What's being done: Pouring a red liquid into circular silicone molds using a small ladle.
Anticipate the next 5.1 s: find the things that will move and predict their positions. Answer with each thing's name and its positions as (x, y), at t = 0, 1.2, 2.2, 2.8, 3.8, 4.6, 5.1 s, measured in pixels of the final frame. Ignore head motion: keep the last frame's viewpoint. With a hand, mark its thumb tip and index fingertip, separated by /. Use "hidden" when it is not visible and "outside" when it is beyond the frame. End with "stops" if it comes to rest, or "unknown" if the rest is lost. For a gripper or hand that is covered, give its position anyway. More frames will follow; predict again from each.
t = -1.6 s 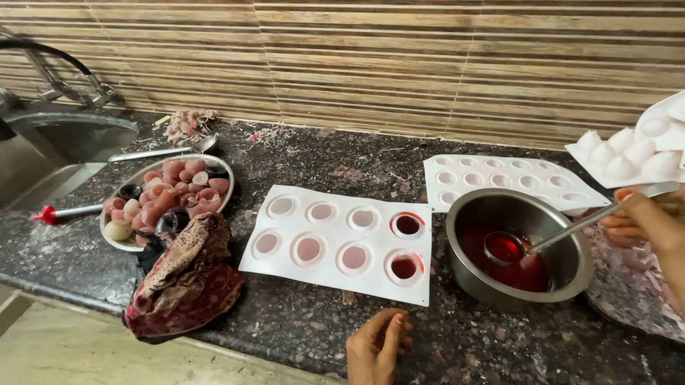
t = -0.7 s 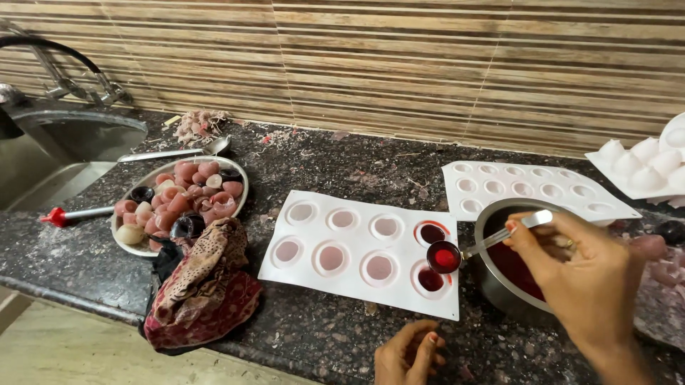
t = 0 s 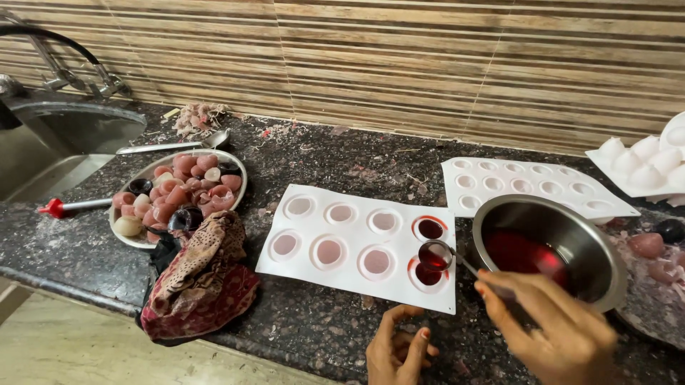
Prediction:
small steel ladle: (467, 265) (574, 269) (601, 253) (536, 236) (476, 266) (565, 242) (551, 270)
left hand: (424, 329)/(417, 313) (427, 334)/(413, 299) stops
right hand: (488, 287)/(491, 279) (615, 285)/(618, 269) (670, 226)/(662, 241) (595, 197)/(595, 202) (495, 287)/(500, 273) (633, 272)/(624, 266) (586, 276)/(594, 264)

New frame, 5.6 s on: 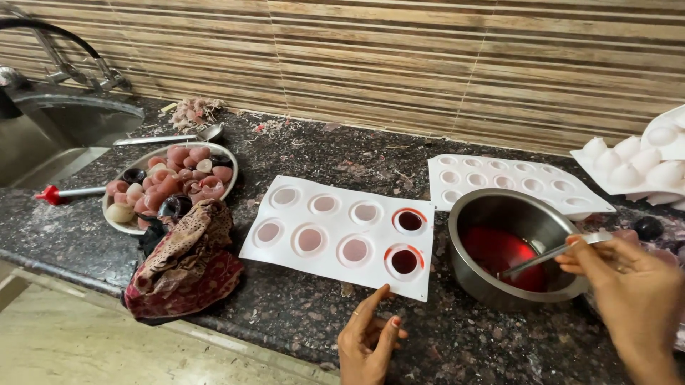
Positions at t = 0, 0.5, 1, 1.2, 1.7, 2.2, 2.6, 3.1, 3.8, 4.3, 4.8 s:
small steel ladle: (533, 262) (553, 238) (479, 226) (455, 230) (435, 239) (429, 257) (421, 274) (467, 254) (514, 265) (536, 262) (551, 224)
right hand: (576, 243)/(576, 239) (624, 202)/(619, 211) (531, 191)/(532, 193) (496, 207)/(502, 207) (461, 234)/(464, 224) (446, 274)/(450, 266) (442, 332)/(438, 319) (502, 291)/(503, 287) (543, 271)/(547, 260) (586, 247)/(581, 248) (635, 202)/(626, 199)

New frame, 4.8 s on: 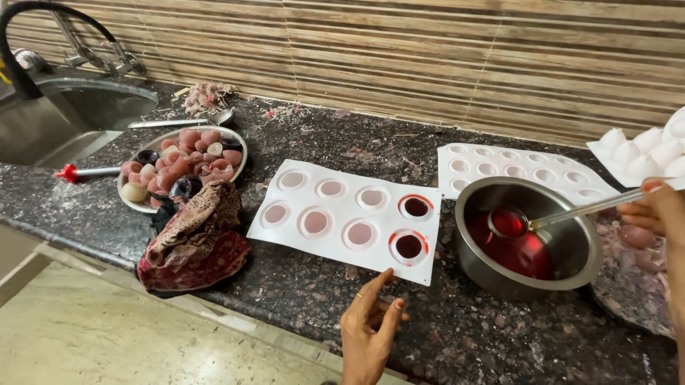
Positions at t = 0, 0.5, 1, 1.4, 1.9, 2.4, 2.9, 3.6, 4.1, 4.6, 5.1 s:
small steel ladle: (562, 216) (494, 218) (455, 212) (439, 220) (423, 228) (428, 246) (438, 242) (525, 228) (513, 247) (556, 238) (534, 188)
left hand: (400, 300)/(388, 271) (406, 308)/(397, 276) (402, 307)/(392, 276) (400, 308)/(391, 277) (401, 307)/(392, 278) (401, 308)/(392, 276) (401, 306)/(393, 276) (402, 307)/(393, 279) (402, 306)/(394, 276) (384, 293)/(345, 263) (352, 288)/(326, 255)
right hand: (650, 194)/(641, 192) (554, 186)/(553, 198) (493, 203)/(497, 196) (472, 231)/(476, 219) (448, 251)/(451, 237) (446, 304)/(444, 284) (459, 296)/(463, 275) (568, 229)/(564, 225) (542, 242)/(545, 235) (624, 217)/(617, 228) (606, 158)/(606, 159)

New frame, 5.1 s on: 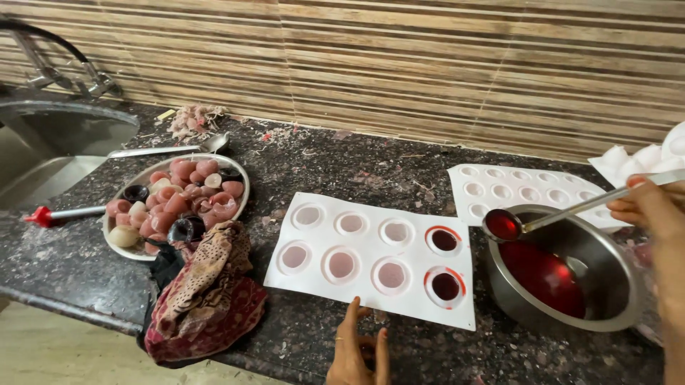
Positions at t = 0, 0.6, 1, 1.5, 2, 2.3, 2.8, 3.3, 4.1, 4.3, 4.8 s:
small steel ladle: (562, 214) (443, 196) (419, 195) (402, 213) (402, 234) (434, 225) (588, 253) (548, 273) (596, 255) (594, 238) (526, 201)
left hand: (383, 333)/(352, 297) (392, 336)/(372, 303) stops
right hand: (639, 186)/(636, 185) (477, 169)/(479, 172) (446, 177)/(450, 178) (422, 217)/(424, 209) (414, 283)/(414, 274) (463, 262)/(465, 251) (652, 265)/(642, 263) (577, 282)/(582, 272) (670, 234)/(662, 232) (671, 217)/(666, 214) (586, 171)/(577, 171)

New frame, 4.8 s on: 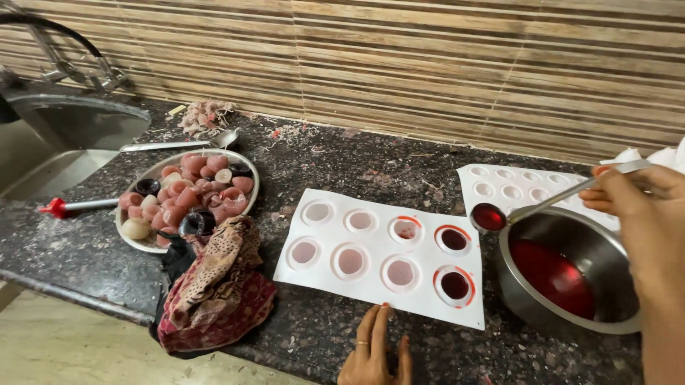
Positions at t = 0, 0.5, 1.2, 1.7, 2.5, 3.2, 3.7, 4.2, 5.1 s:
small steel ladle: (544, 204) (455, 192) (414, 218) (427, 233) (588, 273) (594, 292) (621, 250) (515, 201) (421, 220)
right hand: (609, 175)/(599, 175) (489, 168)/(491, 170) (428, 239)/(427, 228) (450, 282)/(447, 270) (628, 289)/(631, 273) (645, 283)/(640, 274) outside (577, 166)/(573, 167) (443, 237)/(444, 227)

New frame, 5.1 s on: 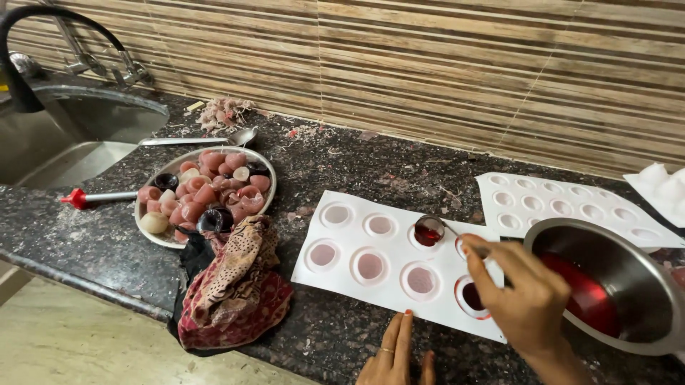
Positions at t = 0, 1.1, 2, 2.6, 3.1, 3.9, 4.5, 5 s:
small steel ladle: (449, 230) (626, 281) (618, 300) (617, 239) (514, 206) (446, 214) (430, 238) (573, 258)
right hand: (473, 248)/(474, 238) (684, 296)/(675, 295) outside/(684, 287) outside (568, 175)/(567, 177) (467, 223)/(471, 212) (441, 289)/(442, 276) (626, 300)/(626, 294)

